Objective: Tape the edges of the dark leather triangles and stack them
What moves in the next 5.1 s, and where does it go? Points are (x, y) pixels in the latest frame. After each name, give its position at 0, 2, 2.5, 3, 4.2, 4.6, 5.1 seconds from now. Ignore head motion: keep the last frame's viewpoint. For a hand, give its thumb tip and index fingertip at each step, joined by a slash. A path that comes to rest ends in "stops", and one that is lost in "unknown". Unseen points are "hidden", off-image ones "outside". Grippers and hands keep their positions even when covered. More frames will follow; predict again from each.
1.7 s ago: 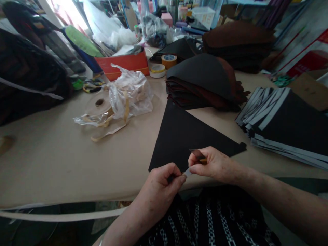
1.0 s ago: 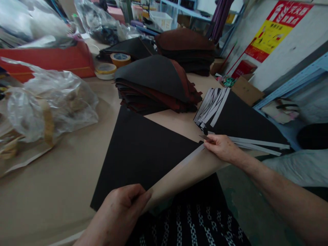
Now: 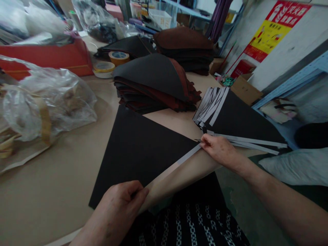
yellow-handled knife: (201, 141) (193, 131) (171, 158) hidden (119, 222) (114, 219) (122, 212)
long tape strip trailing from its roll: (172, 168) (79, 244) outside outside outside outside hidden
right hand: (202, 143)/(203, 144) (184, 141)/(189, 139) (164, 167)/(165, 167) (108, 218)/(117, 211) (118, 225)/(112, 224) (119, 223)/(115, 224) (113, 213)/(121, 218)

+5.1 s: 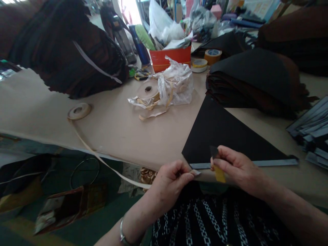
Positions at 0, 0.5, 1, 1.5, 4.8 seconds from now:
dark leather triangle: (225, 135) (220, 140) (229, 163) (236, 162) (236, 162)
yellow-handled knife: (217, 164) (244, 175) (268, 184) (242, 154) (261, 118)
long tape strip trailing from its roll: (133, 182) (127, 172) (196, 162) (156, 166) (162, 181)
left hand: (194, 174)/(187, 181) (187, 163)/(185, 169) (191, 161)/(188, 168) (214, 163)/(208, 168) unknown
right hand: (212, 161)/(214, 168) (238, 126)/(233, 121) (275, 185)/(263, 177) (230, 164)/(223, 160) (252, 123)/(256, 121)

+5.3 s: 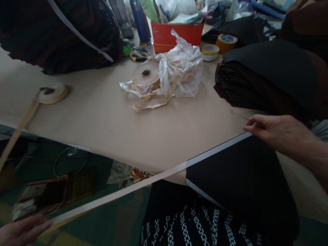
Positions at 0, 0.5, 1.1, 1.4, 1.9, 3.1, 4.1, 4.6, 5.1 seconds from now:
dark leather triangle: (246, 184) (246, 184) (246, 184) (246, 184) (246, 184) (242, 178) outside outside outside
dark leather triangle: (274, 67) (274, 67) (274, 67) (274, 67) (274, 67) (274, 67) (274, 67) (278, 53) (261, 62)
yellow-handled knife: (254, 123) (188, 156) (201, 171) (199, 173) (196, 182) (284, 176) (279, 106) (277, 80) (271, 96)
long tape strip trailing from its roll: (149, 181) (140, 185) (128, 174) (117, 179) (96, 160) (166, 136) hidden hidden (168, 134)
right hand: (244, 132)/(247, 130) (188, 160)/(192, 158) (195, 167)/(196, 174) (195, 169)/(187, 159) (193, 176)/(184, 159) (282, 168)/(276, 172) outside (278, 86)/(278, 76) (279, 99)/(269, 100)

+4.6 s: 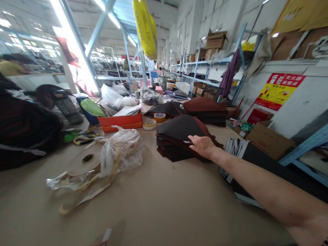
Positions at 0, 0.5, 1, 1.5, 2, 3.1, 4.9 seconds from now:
dark leather triangle: (182, 128) (171, 141) (163, 199) stops
yellow-handled knife: (189, 142) (184, 158) (197, 220) (189, 215) (228, 200) (215, 207) (214, 215)
long tape strip trailing from its roll: hidden (107, 237) outside (181, 245) (187, 229) (184, 232) outside
right hand: (190, 146)/(189, 139) (188, 160)/(186, 161) (192, 232)/(185, 225) (189, 231)/(193, 234) (226, 212)/(229, 215) (212, 215)/(214, 220) (208, 224)/(214, 229)

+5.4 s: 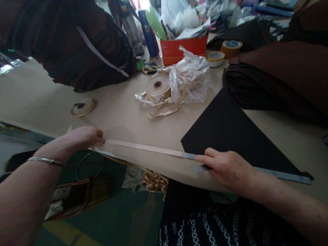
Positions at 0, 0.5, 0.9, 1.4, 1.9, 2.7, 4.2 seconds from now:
yellow-handled knife: (202, 168) (202, 163) (202, 159) (193, 167) (194, 169) (230, 160) outside
long tape strip trailing from its roll: (149, 148) (147, 148) (126, 145) (126, 146) (125, 146) (121, 157) (171, 161)
left hand: (103, 139)/(99, 144) (119, 132)/(117, 129) (180, 152)/(179, 151) (179, 151)/(176, 151) (178, 151)/(176, 151) (173, 157)/(168, 163) (235, 181)/(225, 187)
right hand: (211, 165)/(195, 159) (198, 158)/(190, 149) (195, 155)/(194, 160) (192, 163)/(185, 147) (191, 163)/(184, 149) (224, 155)/(217, 147) (322, 201)/(307, 196)

